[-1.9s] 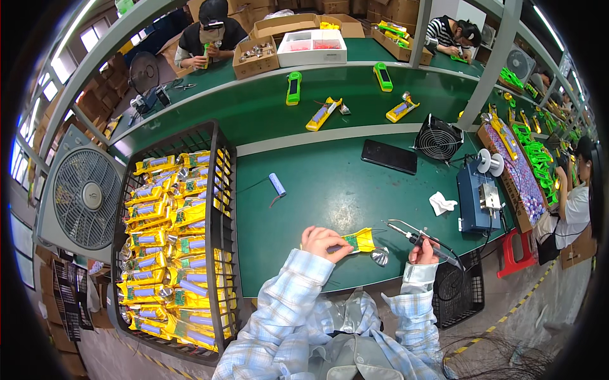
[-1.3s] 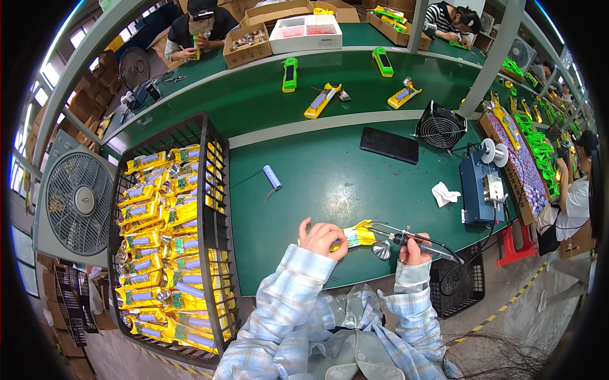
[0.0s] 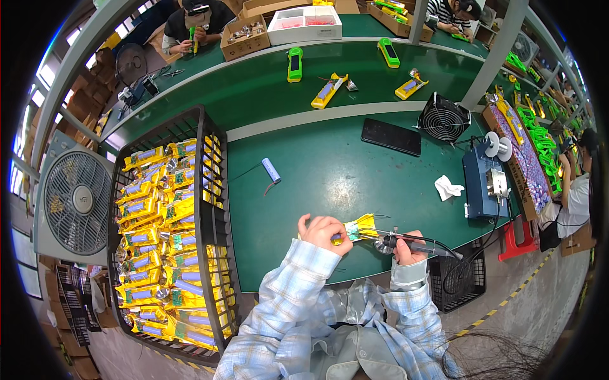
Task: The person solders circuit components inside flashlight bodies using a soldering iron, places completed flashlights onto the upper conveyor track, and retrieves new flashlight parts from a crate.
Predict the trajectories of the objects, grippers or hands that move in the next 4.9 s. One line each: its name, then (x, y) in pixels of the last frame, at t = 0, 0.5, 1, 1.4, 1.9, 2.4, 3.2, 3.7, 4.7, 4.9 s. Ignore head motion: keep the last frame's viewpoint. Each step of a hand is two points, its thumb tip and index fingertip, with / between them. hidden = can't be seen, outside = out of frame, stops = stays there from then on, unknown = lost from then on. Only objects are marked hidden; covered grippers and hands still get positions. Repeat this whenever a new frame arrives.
soldering iron with solder feeder: (411, 245) (411, 244) (410, 244) (421, 239) (421, 241) (423, 242) (421, 241) (419, 241) stops
right hand: (398, 240)/(401, 239) (394, 238)/(399, 238) (389, 239)/(394, 238) (413, 231)/(415, 233) (414, 233)/(416, 234) (417, 234)/(418, 235) (415, 234)/(417, 234) (411, 235)/(413, 235) (405, 236)/(406, 238) (404, 238)/(406, 238)

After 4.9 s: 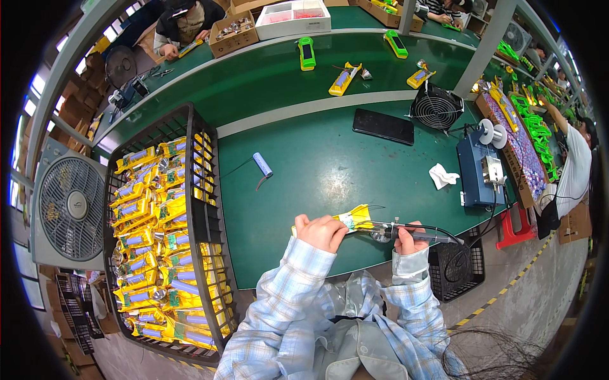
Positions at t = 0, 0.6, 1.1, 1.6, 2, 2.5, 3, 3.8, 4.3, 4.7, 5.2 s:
soldering iron with solder feeder: (412, 234) (411, 234) (410, 234) (410, 235) (409, 240) (410, 238) (408, 238) (400, 242) (410, 241) (415, 223) (427, 191)
yellow flashlight body: (336, 223) (336, 223) (336, 223) (335, 223) (336, 223) (336, 223) (336, 223) (336, 221) (337, 221) (339, 223) (313, 110)
left hand: (346, 229)/(342, 232) (345, 230)/(342, 232) (345, 229)/(341, 232) (345, 229)/(342, 232) (345, 229)/(341, 232) (344, 230)/(341, 232) (344, 229)/(341, 232) (344, 228)/(341, 230) (344, 226)/(341, 228) (341, 236)/(337, 222) (316, 130)/(300, 115)
right hand: (401, 229)/(402, 228) (399, 229)/(400, 228) (399, 229)/(399, 229) (399, 228)/(400, 229) (398, 233)/(401, 235) (400, 231)/(401, 233) (397, 232)/(398, 233) (385, 236)/(389, 234) (399, 233)/(401, 237) (407, 213)/(408, 217) (428, 185)/(428, 185)

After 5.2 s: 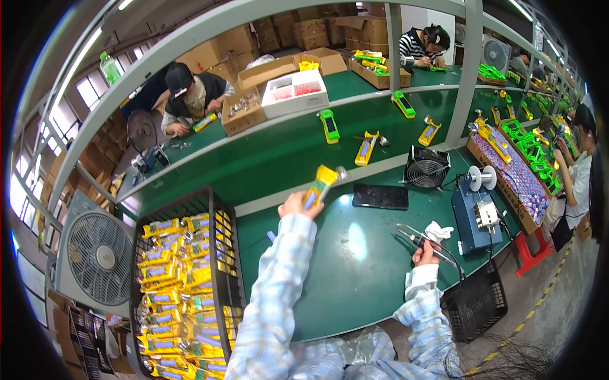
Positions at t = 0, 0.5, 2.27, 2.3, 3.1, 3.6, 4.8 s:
soldering iron with solder feeder: (427, 247) (425, 247) (433, 268) (433, 269) (424, 280) (422, 282) (416, 279)
yellow flashlight body: (317, 189) (313, 176) stops
yellow flashlight body: hidden hidden (344, 284) (342, 284) (354, 279) stops
left hand: (321, 207)/(306, 194) (309, 167)/(286, 156) (338, 302)/(352, 302) (335, 303)/(350, 303) (351, 278)/(353, 271) (356, 277)/(350, 277) (358, 285)/(350, 285)
right hand: (427, 241)/(428, 241) (424, 241)/(425, 243) (432, 261)/(428, 261) (433, 264)/(429, 264) (423, 274)/(416, 274) (422, 276)/(417, 276) (415, 274)/(411, 274)

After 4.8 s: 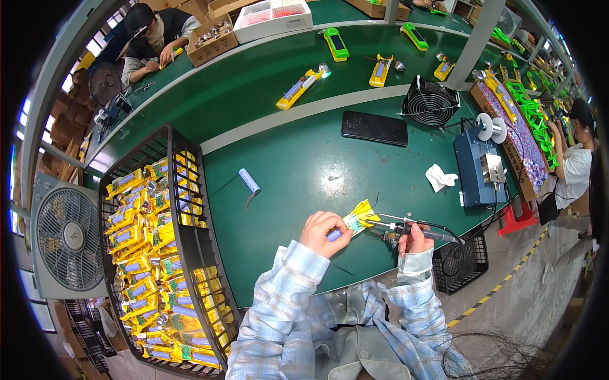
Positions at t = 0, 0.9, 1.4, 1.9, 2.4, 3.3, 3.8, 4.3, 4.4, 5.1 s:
soldering iron with solder feeder: (415, 230) (412, 236) (410, 235) (408, 240) (422, 245) (425, 244) (419, 242) (415, 240) (415, 240) (409, 244)
left hand: (349, 233)/(340, 233) (347, 233)/(341, 231) (348, 232)/(342, 232) (347, 232)/(341, 231) (349, 232)/(343, 229) (340, 242)/(341, 242) (345, 237)/(344, 238) stops
right hand: (415, 224)/(409, 223) (405, 228)/(404, 231) (401, 227)/(401, 229) (390, 232)/(394, 232) (415, 236)/(415, 239) (417, 235)/(417, 236) (409, 233)/(408, 235) (405, 230)/(405, 234) (405, 231)/(405, 235) (390, 236)/(395, 236)

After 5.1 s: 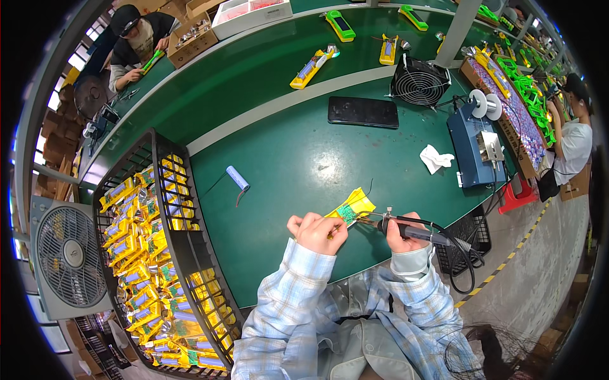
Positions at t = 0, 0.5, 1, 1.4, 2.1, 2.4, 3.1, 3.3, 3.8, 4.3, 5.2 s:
soldering iron with solder feeder: (407, 231) (404, 235) (430, 223) (438, 189) (426, 184) (427, 173) (424, 160) (425, 158) (426, 157) (427, 165) (434, 212)
yellow flashlight body: (341, 215) (341, 214) (340, 214) (315, 154) (272, 79) stops
yellow flashlight body: (202, 359) (202, 359) (202, 359) (202, 359) (202, 359) (202, 359) (202, 359) (202, 359) (218, 358) (186, 348) (332, 215)
left hand: (340, 225)/(339, 228) (340, 224)/(339, 227) (339, 227)/(336, 222) (318, 180)/(301, 163) (257, 60)/(236, 58) (127, 259)/(123, 249) (184, 329)/(155, 305) (205, 359)/(194, 348) (216, 362)/(214, 344) (181, 341)/(178, 332) (338, 204)/(317, 189)
right hand: (386, 224)/(392, 223) (381, 227)/(386, 228) (418, 215)/(419, 214) (440, 181)/(437, 180) (428, 178)/(426, 181) (432, 168)/(431, 170) (437, 160)/(435, 160) (438, 159)/(437, 158) (439, 154)/(436, 156) (437, 162)/(435, 163) (435, 205)/(430, 206)

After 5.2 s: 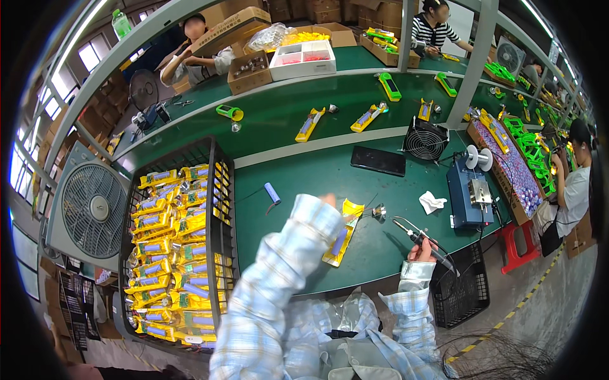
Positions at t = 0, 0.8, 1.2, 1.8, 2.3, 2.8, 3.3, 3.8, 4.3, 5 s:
soldering iron with solder feeder: (426, 245) (420, 246) (414, 250) (402, 253) (401, 253) (401, 252) (400, 252) (395, 249) (404, 251) (408, 254)
yellow flashlight body: (342, 234) (337, 241) (338, 241) (339, 242) (339, 243) (339, 242) (339, 242) (339, 242) (339, 242) (331, 246)
left hand: (348, 225)/(334, 212) (340, 247)/(339, 244) (343, 247)/(336, 247) (338, 249)/(335, 248) (337, 248)/(335, 247) (337, 248)/(334, 247) (337, 249)/(335, 247) (338, 249)/(335, 248) (338, 248)/(334, 248) (309, 278)/(315, 274)
right hand: (428, 238)/(424, 240) (422, 241)/(418, 241) (415, 242)/(411, 243) (398, 246)/(397, 249) (393, 247)/(393, 250) (393, 246)/(393, 250) (391, 245)/(391, 248) (384, 243)/(385, 244) (396, 242)/(395, 245) (404, 245)/(401, 248)

